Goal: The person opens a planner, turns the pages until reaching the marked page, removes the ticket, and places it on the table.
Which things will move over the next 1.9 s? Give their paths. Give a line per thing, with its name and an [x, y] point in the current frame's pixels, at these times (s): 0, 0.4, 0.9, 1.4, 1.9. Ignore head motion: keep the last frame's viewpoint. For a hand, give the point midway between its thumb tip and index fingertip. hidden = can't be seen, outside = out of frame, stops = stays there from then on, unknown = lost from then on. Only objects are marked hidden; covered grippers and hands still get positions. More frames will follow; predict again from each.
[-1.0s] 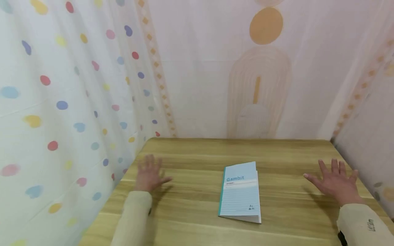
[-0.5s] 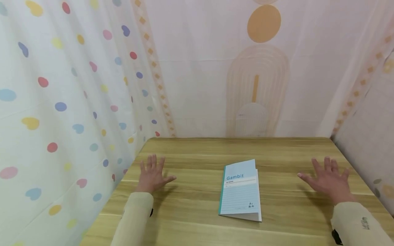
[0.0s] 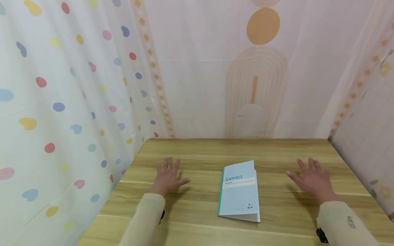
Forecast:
right hand: [282, 165] [272, 162] [257, 162] [248, 161] [244, 162]

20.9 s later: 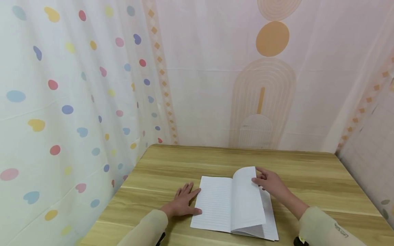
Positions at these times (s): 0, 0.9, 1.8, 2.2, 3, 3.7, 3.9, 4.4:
left hand: [192, 198] [189, 189] unknown
right hand: [243, 173] [219, 210] [235, 198] [247, 191] [253, 190] [250, 189] [247, 181] [234, 171]

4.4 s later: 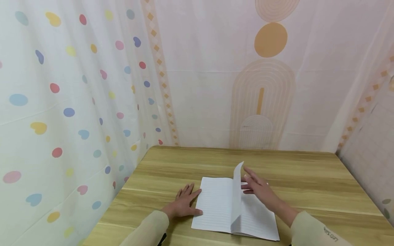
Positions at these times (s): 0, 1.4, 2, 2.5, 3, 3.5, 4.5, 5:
right hand: [234, 172] [235, 200] [253, 190] [254, 190] [252, 191] [247, 180] [218, 209] [223, 209]

